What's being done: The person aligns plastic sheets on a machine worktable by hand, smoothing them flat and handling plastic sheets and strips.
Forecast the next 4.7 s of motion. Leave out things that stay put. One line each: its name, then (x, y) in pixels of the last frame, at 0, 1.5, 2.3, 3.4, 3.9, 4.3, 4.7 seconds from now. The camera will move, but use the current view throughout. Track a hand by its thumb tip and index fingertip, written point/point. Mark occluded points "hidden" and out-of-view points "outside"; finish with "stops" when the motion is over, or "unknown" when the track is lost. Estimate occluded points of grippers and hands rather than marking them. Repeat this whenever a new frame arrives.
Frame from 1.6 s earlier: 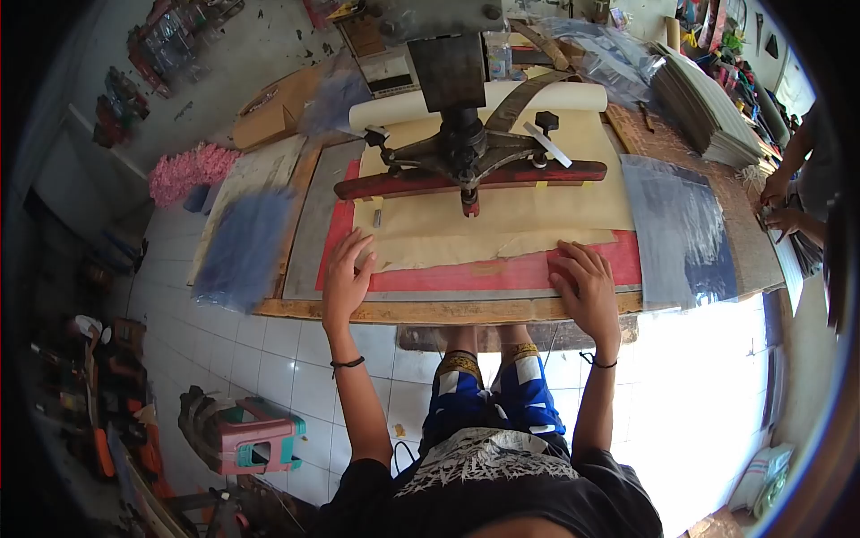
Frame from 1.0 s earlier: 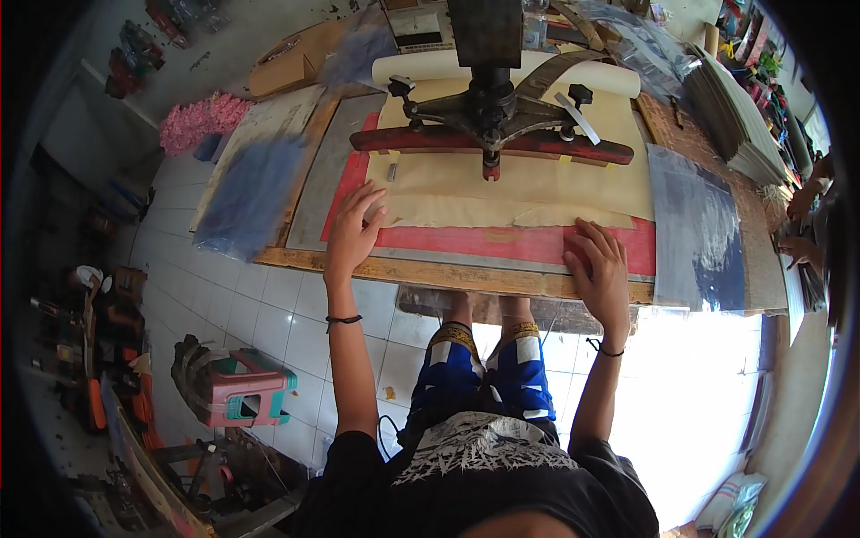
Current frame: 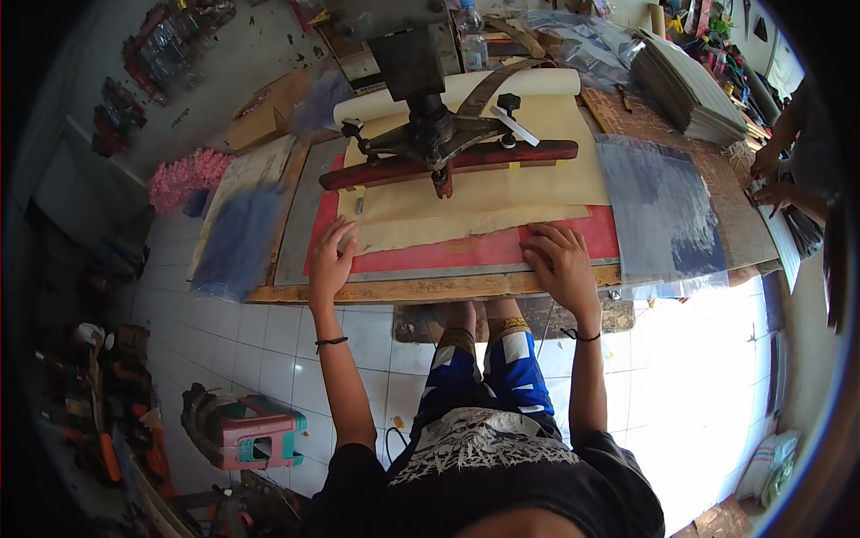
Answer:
clear plastic sheet: (450, 229) (472, 245) (497, 252) (490, 248) (503, 258) (517, 260) (518, 269)
left hand: (354, 238)/(352, 223) (396, 491)/(400, 514) (500, 244)/(495, 213) (490, 243)/(486, 206) (511, 243)/(497, 235) (519, 239)/(513, 235) (525, 243)/(517, 241)
right hand: (531, 254)/(531, 243) (549, 236)/(546, 234) (532, 223)/(528, 202) (536, 233)/(537, 224) (555, 237)/(551, 242) (554, 225)/(546, 219) (549, 232)/(548, 233)

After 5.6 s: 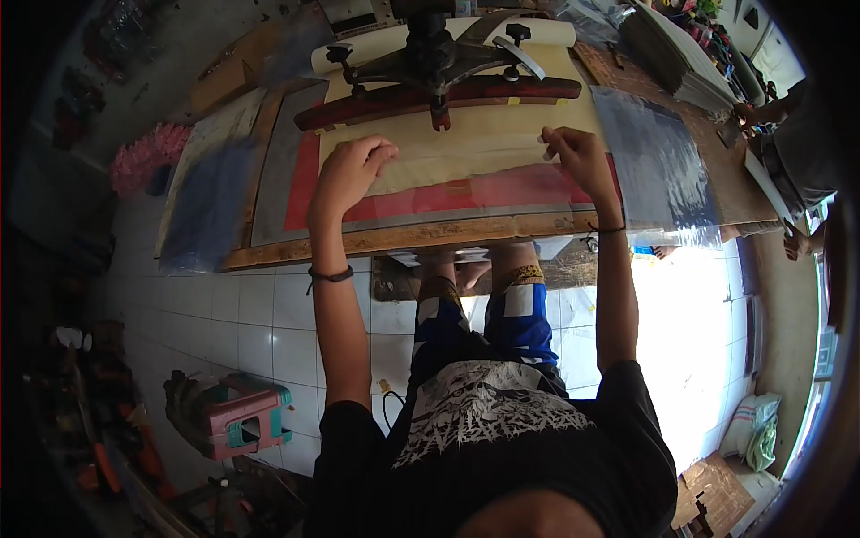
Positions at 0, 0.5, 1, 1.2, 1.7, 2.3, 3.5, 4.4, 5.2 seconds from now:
clear plastic sheet: (468, 195) (472, 197) (466, 193) (462, 191) (444, 178) stops
left hand: (390, 147)/(389, 154) (450, 170)/(434, 140) (406, 172)/(393, 145) (404, 178)/(388, 151) (395, 151)/(379, 129) (378, 143)/(366, 124) (355, 186)/(353, 162) stops
right hand: (545, 130)/(543, 145) (518, 127)/(523, 110) (526, 162)/(534, 135) (537, 167)/(545, 136) (490, 149)/(500, 120) (491, 142)/(493, 117) (545, 177)/(542, 171) (529, 190)/(520, 173) (535, 173)/(530, 155)

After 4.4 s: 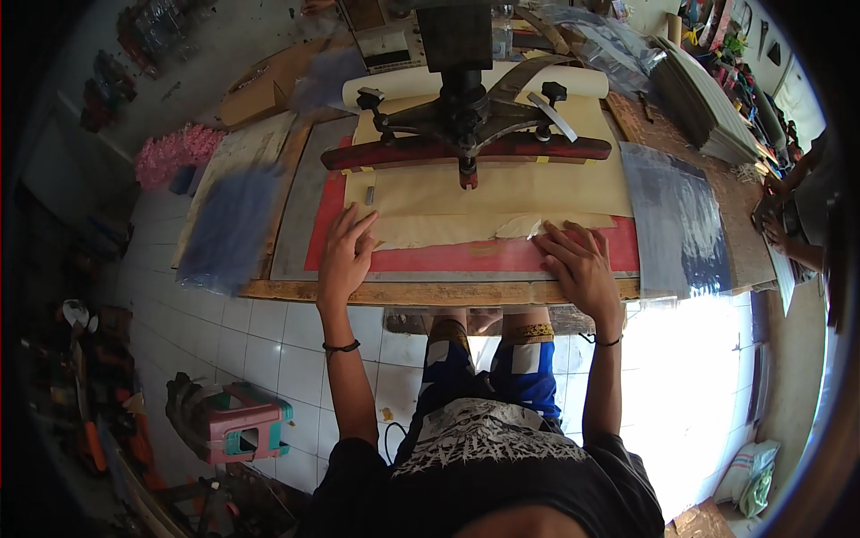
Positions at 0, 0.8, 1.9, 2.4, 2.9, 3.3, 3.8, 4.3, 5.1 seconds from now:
left hand: (368, 233)/(374, 212) (374, 234)/(374, 206) (382, 242)/(378, 215) (382, 240)/(378, 214) (374, 240)/(374, 220) (374, 237)/(375, 220) (366, 234)/(367, 226) (389, 251)/(397, 236) unknown
right hand: (549, 258)/(542, 239) (556, 241)/(554, 222) (528, 210)/(527, 189) (532, 209)/(530, 189) (554, 237)/(549, 231) (557, 232)/(551, 230) (562, 254)/(557, 250) (565, 255)/(563, 248) (566, 254)/(565, 248)

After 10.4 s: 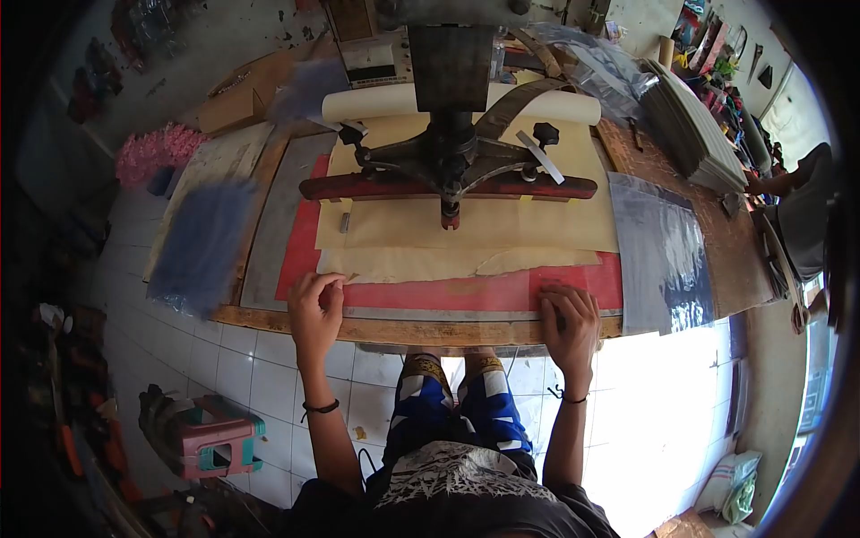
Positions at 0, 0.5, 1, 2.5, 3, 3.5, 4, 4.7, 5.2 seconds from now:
left hand: (339, 283)/(339, 280) (338, 281)/(337, 277) (340, 283)/(339, 279) (339, 284)/(338, 278) (334, 280)/(335, 278) (332, 282)/(332, 279) (331, 281)/(331, 278) (365, 274)/(364, 258) (367, 276)/(361, 259)
right hand: (548, 302)/(547, 297) (550, 299)/(548, 296) (549, 300)/(547, 297) (549, 301)/(548, 298) (549, 302)/(547, 300) (550, 304)/(549, 301) (551, 306)/(551, 303) (485, 280)/(489, 254) (500, 280)/(500, 251)

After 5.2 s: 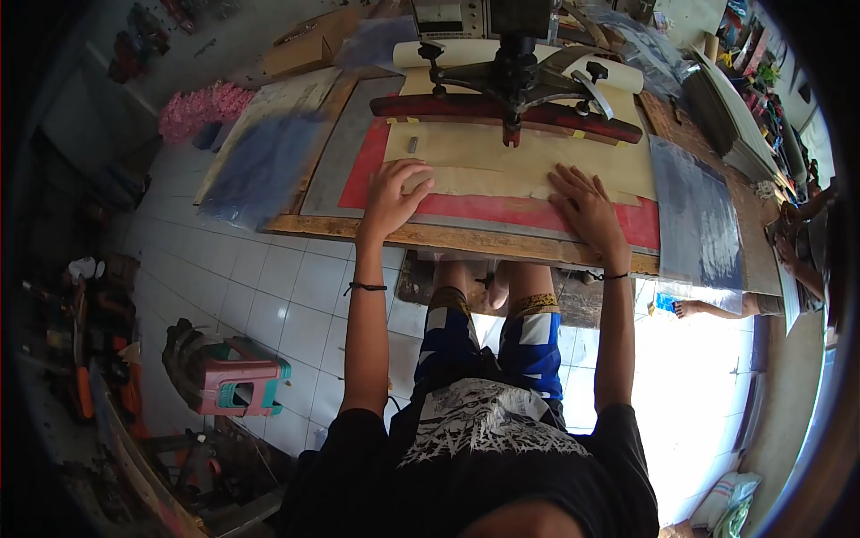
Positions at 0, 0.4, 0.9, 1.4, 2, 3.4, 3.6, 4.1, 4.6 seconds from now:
clear plastic sheet: (486, 195) (516, 221) (513, 227) (262, 195) (263, 170) (266, 160) stops
clear plastic sheet: (696, 217) (696, 217) (696, 217) (696, 217) (696, 217) (696, 219) (696, 218) (705, 225) (504, 241)
left hand: (432, 182)/(428, 169) (488, 186)/(486, 159) (511, 205)/(503, 193) (242, 157)/(249, 154) (234, 183)/(229, 184) (427, 207)/(438, 194) (430, 206)/(442, 194) (545, 243)/(541, 195) (462, 198)/(442, 150)
right hand: (552, 201)/(553, 177) (584, 210)/(582, 195) (568, 207)/(572, 185) (589, 188)/(592, 174) (599, 187)/(600, 180) (648, 155)/(659, 157) (648, 150)/(659, 155) (663, 136)/(691, 157) (577, 226)/(571, 199)

